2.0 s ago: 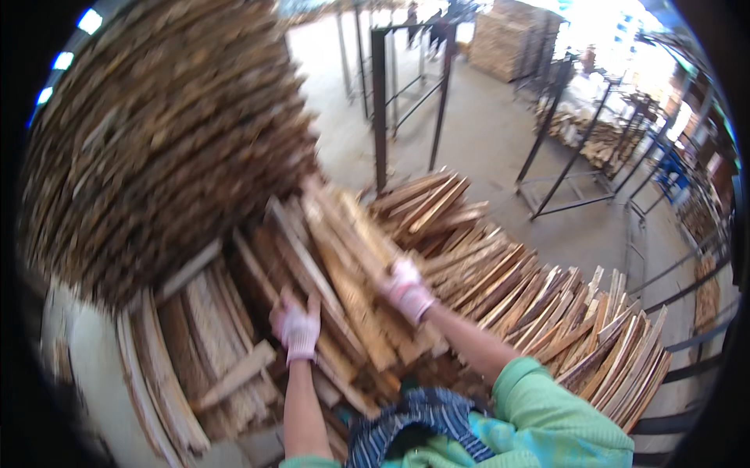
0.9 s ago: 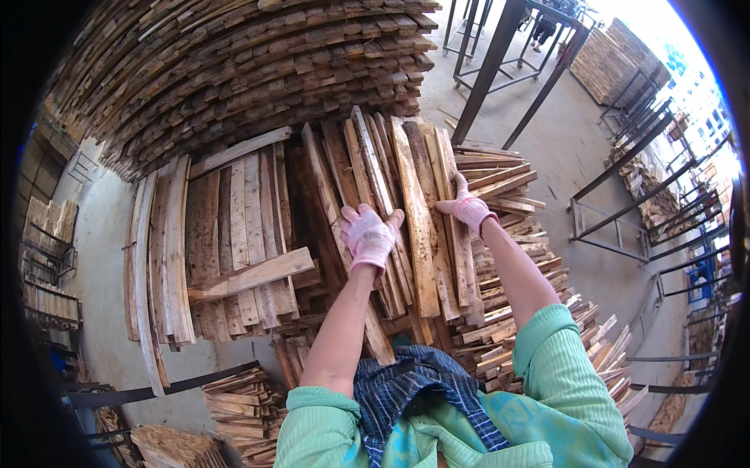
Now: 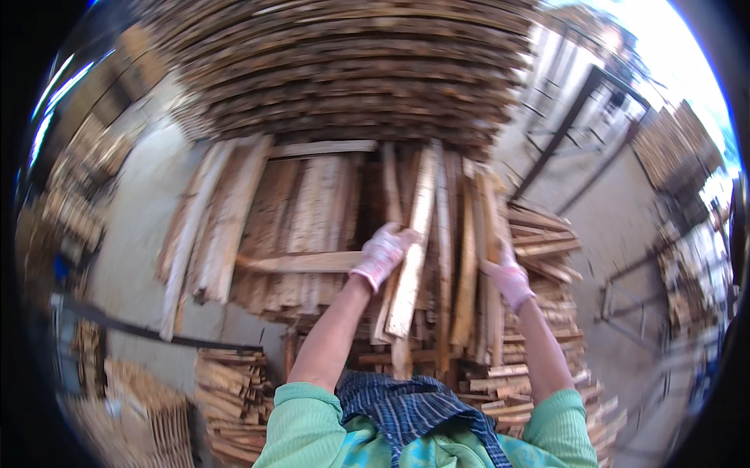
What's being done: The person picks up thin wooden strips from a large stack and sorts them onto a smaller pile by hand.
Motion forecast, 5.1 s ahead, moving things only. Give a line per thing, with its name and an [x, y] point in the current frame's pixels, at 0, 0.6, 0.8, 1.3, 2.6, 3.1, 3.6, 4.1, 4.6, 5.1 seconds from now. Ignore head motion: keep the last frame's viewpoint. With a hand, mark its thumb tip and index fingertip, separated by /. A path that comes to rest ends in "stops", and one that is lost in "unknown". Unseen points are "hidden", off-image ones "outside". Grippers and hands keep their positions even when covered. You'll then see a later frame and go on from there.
bunch of tan wooden strips: [487, 260] [396, 212] [346, 211] [273, 223] hidden hidden hidden hidden hidden hidden
small bunch of pale wooden strips: [410, 243] [259, 216] [260, 208] [240, 216] hidden hidden hidden hidden hidden hidden
bundle of long pale wooden strips: hidden hidden hidden [427, 236] [439, 252] [440, 254] [381, 229] [226, 224] [227, 232] [213, 225]
few brown wooden strips: hidden hidden hidden hidden [511, 253] [494, 250] [497, 263] [501, 219] [317, 216] [327, 217]
left hand: [415, 235]/[406, 233] [272, 218]/[270, 200] [274, 216]/[273, 193] [250, 215]/[252, 209] [438, 260]/[430, 251] [450, 256]/[441, 244] [396, 260]/[386, 237] [225, 254]/[209, 231] [240, 245]/[226, 205] [222, 225]/[221, 202]
right hand: [484, 267]/[503, 246] [385, 221]/[407, 181] [337, 207]/[357, 172] [265, 219]/[281, 189] [507, 260]/[520, 231] [484, 250]/[497, 228] [488, 248]/[507, 227] [498, 228]/[503, 189] [318, 193]/[348, 171] [319, 195]/[349, 172]

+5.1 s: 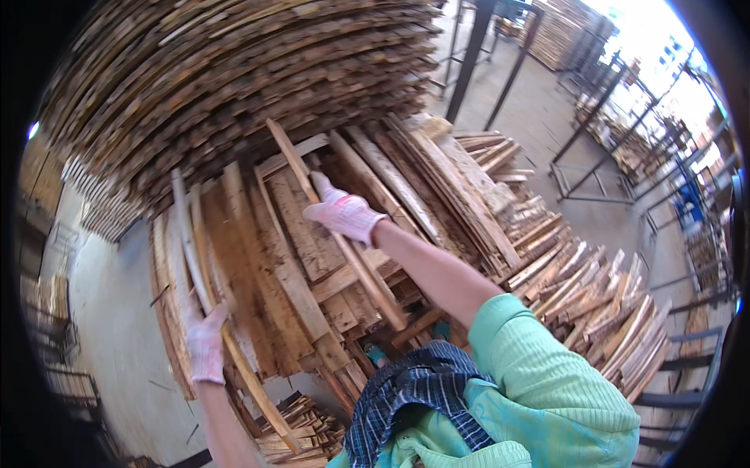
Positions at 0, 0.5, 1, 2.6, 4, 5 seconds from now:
bundle of long pale wooden strips: [213, 310] [230, 302] [243, 305] [240, 313] stops
few brown wooden strips: [334, 228] [282, 244] [282, 244] [282, 244] hidden hidden
pair of flat tan wooden strips: [459, 197] [461, 194] [404, 176] hidden hidden hidden
dark brown wooden strip: hidden hidden hidden [340, 226] [374, 438] hidden
pinkish wooden strip: hidden hidden hidden [442, 194] [304, 244] [297, 233]
left hand: [225, 303]/[204, 280] [242, 304]/[214, 283] [253, 301]/[226, 287] [346, 211]/[306, 194] [364, 428]/[335, 435] [451, 295]/[400, 296]
right hand: [309, 212]/[320, 176] [451, 189]/[462, 167] [407, 190]/[418, 161] [432, 193]/[432, 177] [295, 223]/[288, 198] [451, 187]/[454, 165]

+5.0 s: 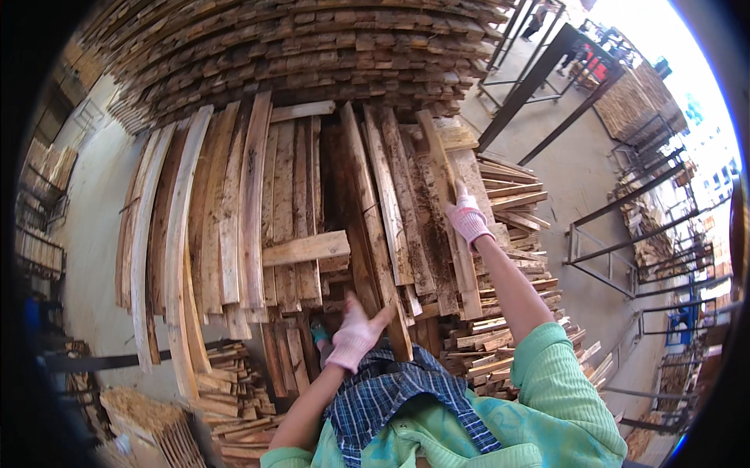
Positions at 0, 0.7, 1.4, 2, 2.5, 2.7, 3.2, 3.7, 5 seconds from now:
light tan wooden strip: [452, 211] [456, 206] [343, 189] [303, 186] [299, 188] [292, 183] stops
reddish brown wooden strip: [366, 228] [372, 209] [277, 202] [273, 189] stops
pair of long flat wooden strips: hidden hidden hidden hidden hidden hidden [395, 211] [395, 211] [406, 224]
grey and bark-covered wooden strips: hidden hidden hidden hidden hidden hidden [413, 194] [421, 193] [459, 200]
left hand: [392, 313]/[344, 292] [408, 334]/[386, 302] [317, 293]/[266, 269] [316, 302]/[270, 258] [295, 308]/[273, 243] [320, 331]/[305, 266] [346, 315]/[347, 271] [409, 294]/[398, 287] [394, 301]/[383, 285]
right hand: [444, 203]/[458, 181] [458, 242]/[464, 212] [339, 195]/[354, 155] [282, 193]/[294, 164] [265, 201]/[287, 167] [352, 177]/[366, 147] [395, 210]/[415, 183] [415, 212]/[431, 178] [406, 240]/[420, 216]

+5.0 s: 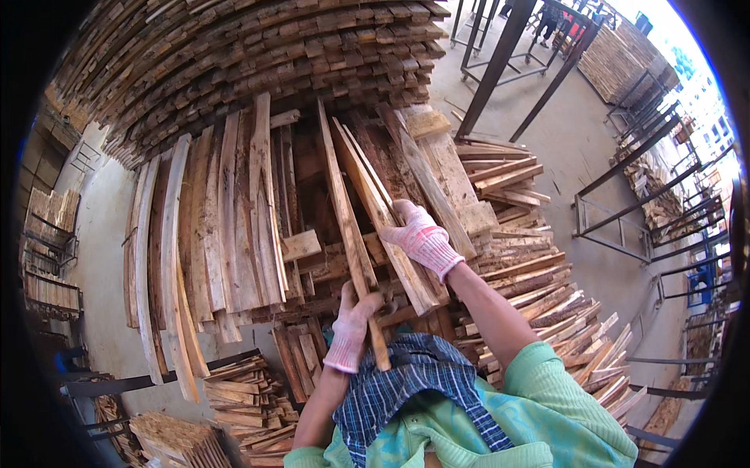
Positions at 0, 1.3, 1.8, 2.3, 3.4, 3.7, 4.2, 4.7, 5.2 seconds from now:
bundle of long pale wooden strips: [172, 263] [175, 277] [141, 265] [138, 270] [148, 271] [138, 276] [126, 288] [125, 321] [118, 318]
pair of long flat wooden strips: [384, 216] [305, 202] [277, 215] [273, 210] [256, 199] [256, 195] [224, 162] [184, 173] [190, 154]
left hand: [374, 295]/[364, 280] [188, 246]/[164, 228] [155, 256]/[133, 231] [155, 256]/[136, 229] [168, 253]/[142, 233] [148, 252]/[134, 242] [130, 269]/[122, 263] [127, 306]/[121, 302] [116, 306]/[116, 300]
right hand: [381, 232]/[395, 207] [291, 238]/[302, 177] [264, 209]/[267, 194] [257, 225]/[250, 189] [246, 213]/[239, 183] [246, 207]/[234, 178] [229, 175]/[213, 154] [195, 179]/[179, 170] [197, 156]/[180, 153]

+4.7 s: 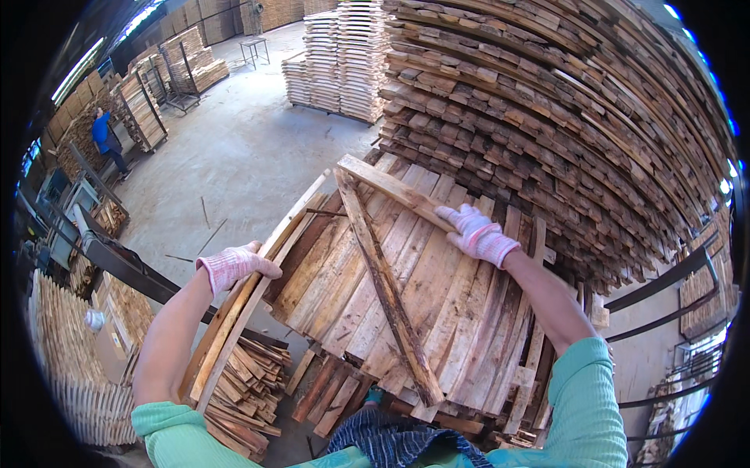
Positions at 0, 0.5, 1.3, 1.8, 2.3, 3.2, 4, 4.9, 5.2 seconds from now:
bundle of long pale wooden strips: [253, 281] [260, 284] [274, 328] [280, 390] [350, 361] [348, 390] [359, 375] [282, 324] [379, 243]
pair of long flat wooden strips: [451, 222] [456, 203] [463, 192] stops
flat wooden slat with bark edge: [387, 287] [387, 287] [389, 298] [404, 323] [387, 301] [395, 304] [412, 325] stops
left hand: [277, 276]/[254, 247] [274, 273]/[262, 253] [258, 266]/[270, 278] [252, 363]/[268, 369] [345, 336]/[331, 343] [349, 370]/[339, 368] [356, 366]/[347, 370] [304, 341]/[295, 318] [398, 253]/[383, 200]
right hand: [454, 236]/[442, 209] [456, 208]/[439, 186] [374, 274]/[387, 243] [424, 331]/[398, 297] [427, 334]/[413, 301] [436, 351]/[429, 318] [518, 279]/[538, 261] [529, 355]/[543, 339] [526, 362]/[538, 341]

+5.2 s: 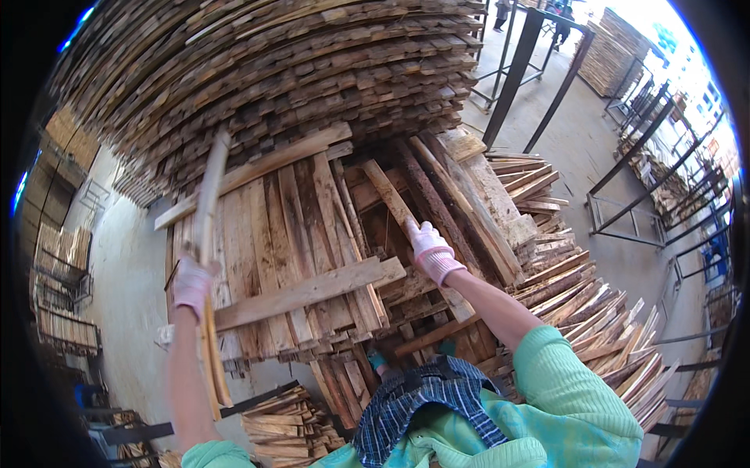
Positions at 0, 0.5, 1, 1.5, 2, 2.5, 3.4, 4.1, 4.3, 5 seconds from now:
short knotty wooden strip: [420, 240] [467, 209] [410, 228] [386, 233] [382, 239] [372, 238] stops
grey and bark-covered wooden strips: [466, 211] [466, 211] [466, 211] [466, 211] [466, 211] [466, 211] [478, 205] [461, 220] [460, 214] [412, 228]
left hand: [217, 267]/[184, 242] [221, 254]/[199, 232] [220, 252]/[200, 231] [220, 257]/[199, 236] [214, 263]/[191, 242] [216, 254]/[194, 233] [216, 255]/[197, 237] [215, 257]/[197, 239] [220, 253]/[202, 235] [220, 253]/[202, 236]
right hand: [416, 247]/[412, 220] [469, 219]/[462, 197] [404, 233]/[407, 211] [366, 219]/[369, 208] [369, 224]/[367, 213] [362, 224]/[360, 211] [466, 202]/[475, 193] [444, 212]/[462, 201] [447, 204]/[462, 191] [395, 216]/[410, 205]

